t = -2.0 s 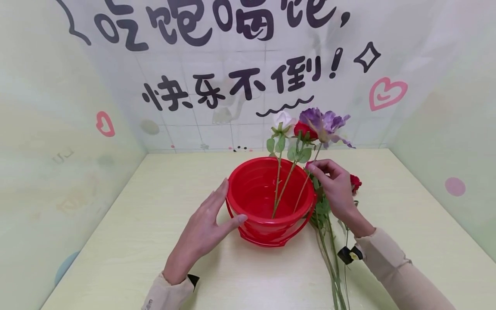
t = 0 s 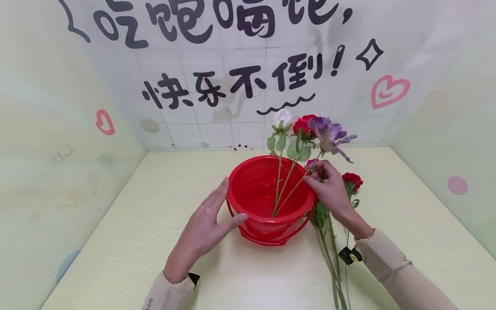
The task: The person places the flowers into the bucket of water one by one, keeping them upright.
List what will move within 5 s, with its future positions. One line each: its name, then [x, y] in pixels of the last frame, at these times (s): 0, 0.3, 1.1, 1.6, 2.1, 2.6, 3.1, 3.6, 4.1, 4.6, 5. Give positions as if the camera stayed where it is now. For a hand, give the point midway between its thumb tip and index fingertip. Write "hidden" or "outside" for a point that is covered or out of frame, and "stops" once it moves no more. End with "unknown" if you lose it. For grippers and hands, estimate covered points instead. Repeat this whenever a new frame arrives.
purple iris flower: [321, 152] [321, 154] [321, 156] [321, 158] [313, 160] stops
right hand: [300, 173] [299, 174] [299, 172] [299, 172] [300, 172] [304, 175] [310, 183] [320, 197] [313, 209] [308, 215] [309, 214]

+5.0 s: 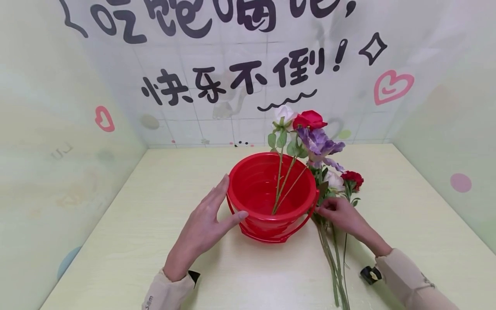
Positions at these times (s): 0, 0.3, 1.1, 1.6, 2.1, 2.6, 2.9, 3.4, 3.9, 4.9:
bright pink rose: [322, 198] [324, 196] [328, 189] [336, 179] [347, 170] [364, 157] [369, 151] [368, 142] [359, 131] [379, 120]
right hand: [310, 212] [312, 209] [318, 198] [326, 191] [336, 183] [347, 172] [352, 167] [352, 159] [344, 148] [360, 129]

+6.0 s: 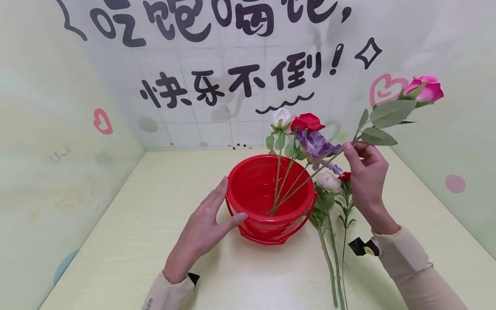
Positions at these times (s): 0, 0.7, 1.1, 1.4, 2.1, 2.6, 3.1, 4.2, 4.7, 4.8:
bright pink rose: [357, 136] [339, 150] [330, 156] [328, 159] [326, 161] stops
right hand: [338, 146] [321, 162] [314, 168] [311, 171] [310, 172] [310, 172] [309, 174] [333, 191] [342, 209] [341, 211]

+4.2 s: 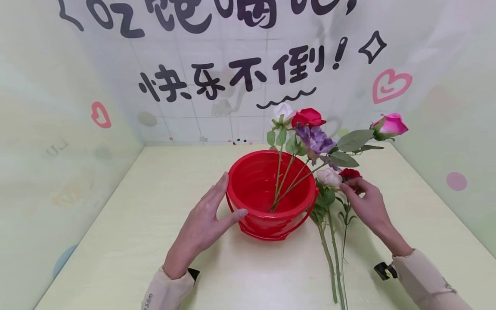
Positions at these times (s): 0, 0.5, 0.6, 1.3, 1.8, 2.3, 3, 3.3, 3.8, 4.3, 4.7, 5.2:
red carnation: [346, 215] [346, 215] [346, 215] [344, 214] [344, 214] [346, 210] [358, 198] [368, 191] [386, 184] [395, 182] [393, 179] [388, 166]
right hand: [334, 188] [342, 206] [342, 209] [339, 217] [337, 217] [338, 210] [348, 196] [358, 187] [378, 180] [390, 178] [388, 173] [384, 162]

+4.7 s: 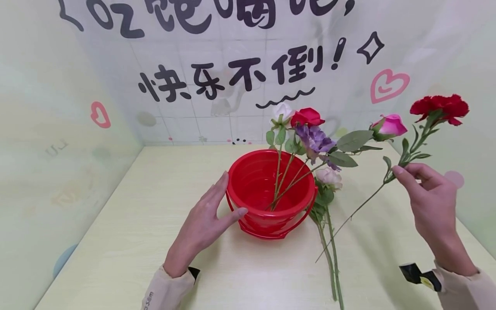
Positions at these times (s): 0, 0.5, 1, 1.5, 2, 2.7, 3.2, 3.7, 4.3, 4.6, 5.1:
red carnation: [391, 177] [386, 165] [389, 156] [384, 152] [357, 164] [336, 173] [322, 173] [313, 171] stops
right hand: [386, 172] [382, 161] [387, 154] [380, 152] [349, 163] [329, 174] [316, 175] [307, 175] stops

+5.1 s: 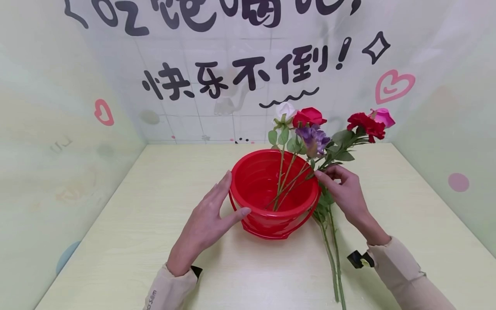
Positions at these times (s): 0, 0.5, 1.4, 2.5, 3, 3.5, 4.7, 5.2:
pale pink peony: [331, 213] [331, 213] [331, 213] [331, 213] [331, 213] [333, 212] [359, 197] [369, 192]
right hand: [310, 174] [312, 177] [334, 192] [324, 215] [324, 217] [327, 214] [350, 199] [359, 193]

